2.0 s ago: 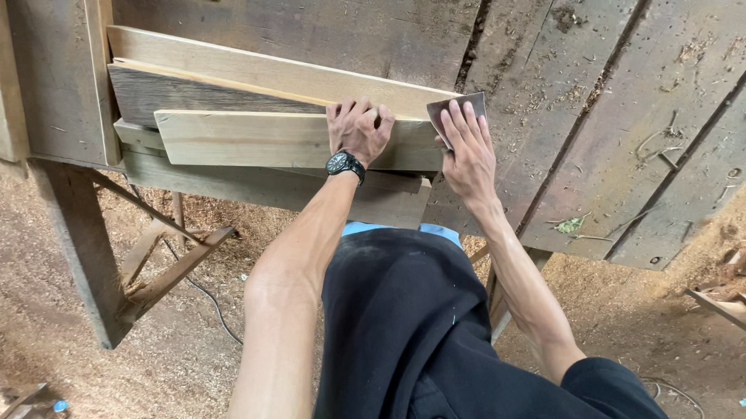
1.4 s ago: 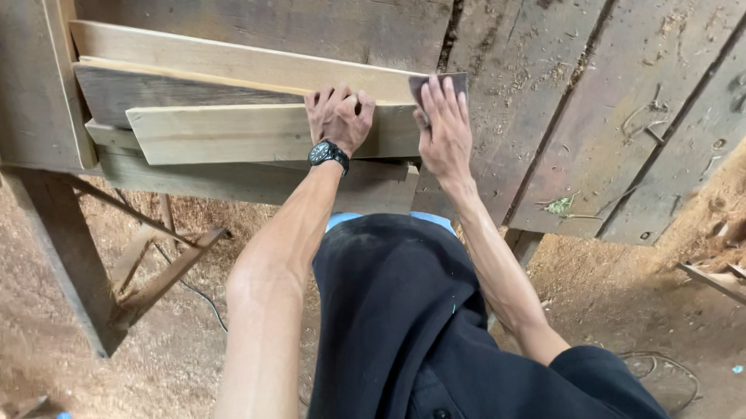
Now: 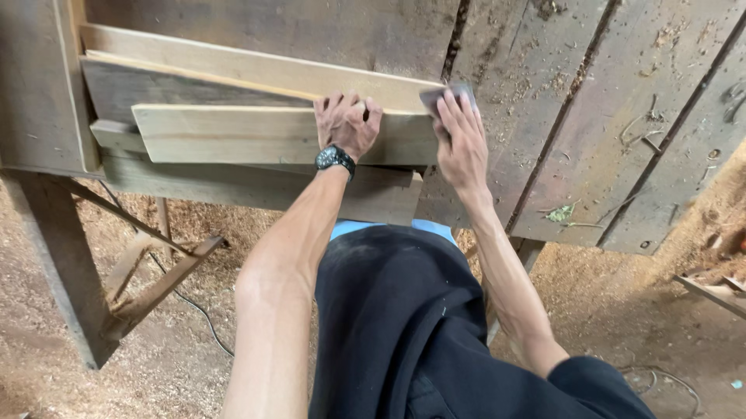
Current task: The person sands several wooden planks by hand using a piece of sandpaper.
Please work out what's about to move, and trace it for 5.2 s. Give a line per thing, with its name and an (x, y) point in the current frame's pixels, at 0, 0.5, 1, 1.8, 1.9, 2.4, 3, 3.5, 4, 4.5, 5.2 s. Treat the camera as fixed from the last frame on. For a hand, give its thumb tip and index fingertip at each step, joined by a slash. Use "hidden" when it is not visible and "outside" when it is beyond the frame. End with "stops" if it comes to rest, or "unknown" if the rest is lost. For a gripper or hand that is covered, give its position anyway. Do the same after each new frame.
light wooden plank: (286, 135) (284, 136) (286, 138) (285, 137) (285, 137) (287, 135) (286, 136) (285, 137) (282, 135) (281, 137) (276, 122)
piece of sandpaper: (448, 100) (453, 109) (454, 108) (450, 104) (449, 98) (449, 109) (445, 108) (441, 99) (448, 115) (446, 94) (437, 109)
right hand: (438, 124)/(441, 100) (435, 124)/(439, 98) (437, 127)/(442, 103) (440, 121)/(434, 97) (434, 114)/(431, 93) (435, 124)/(433, 103) (433, 131)/(433, 109) (429, 115)/(430, 93) (436, 134)/(435, 111) (431, 114)/(429, 95) (433, 134)/(431, 112)

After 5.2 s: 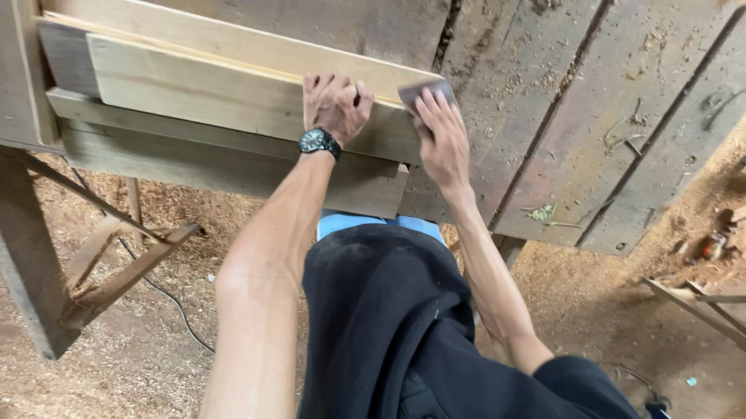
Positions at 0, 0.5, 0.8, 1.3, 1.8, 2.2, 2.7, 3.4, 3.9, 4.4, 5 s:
light wooden plank: (256, 101) (257, 105) (259, 106) (270, 101) (271, 105) (268, 104) (287, 106) (342, 156) (361, 170) (366, 163) (359, 148)
piece of sandpaper: (427, 97) (435, 113) (438, 113) (505, 142) (488, 149) (489, 168) (460, 182) (382, 284) (376, 298) (438, 303) (425, 246)
left hand: (363, 85)/(356, 101) (363, 87)/(356, 100) (362, 84)/(355, 98) (362, 88)/(354, 103) (361, 96)/(352, 109) (328, 88)/(328, 62) (269, 135)/(277, 69) (305, 166)/(358, 133) (324, 177)/(385, 152) (330, 171)/(398, 156) (404, 143)/(428, 98)
right hand: (422, 122)/(421, 99) (422, 129)/(419, 104) (420, 129)/(420, 105) (502, 134)/(495, 125) (511, 140)/(493, 149) (498, 150)/(506, 148) (466, 181)/(459, 181) (391, 288)/(385, 284) (386, 300)/(383, 294) (433, 307)/(442, 295) (407, 251)/(422, 239)

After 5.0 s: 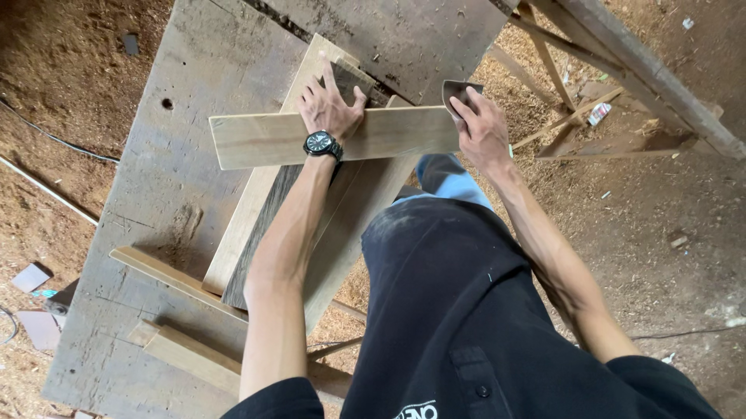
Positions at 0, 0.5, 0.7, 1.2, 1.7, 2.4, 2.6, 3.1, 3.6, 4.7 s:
light wooden plank: (345, 135) (353, 132) (352, 133) (347, 134) (344, 137) (317, 131) (317, 131) (316, 133) (312, 130) (303, 134)
piece of sandpaper: (462, 100) (425, 95) (424, 106) (415, 112) (411, 111) (482, 119) (460, 123) (405, 101) (392, 104) (392, 102)
left hand: (352, 91)/(318, 56) (347, 82)/(321, 45) (345, 80)/(318, 43) (344, 84)/(321, 45) (286, 69)/(281, 98) (344, 95)/(331, 64) (363, 90)/(337, 52) (363, 86)/(353, 57) (357, 84)/(350, 61) (350, 85)/(343, 69)
right hand: (460, 121)/(453, 101) (430, 114)/(420, 98) (426, 126)/(417, 110) (402, 134)/(410, 110) (397, 127)/(412, 111) (499, 115)/(494, 112) (469, 120)/(470, 114) (394, 123)/(386, 105) (385, 129)/(383, 104) (373, 123)/(382, 96)

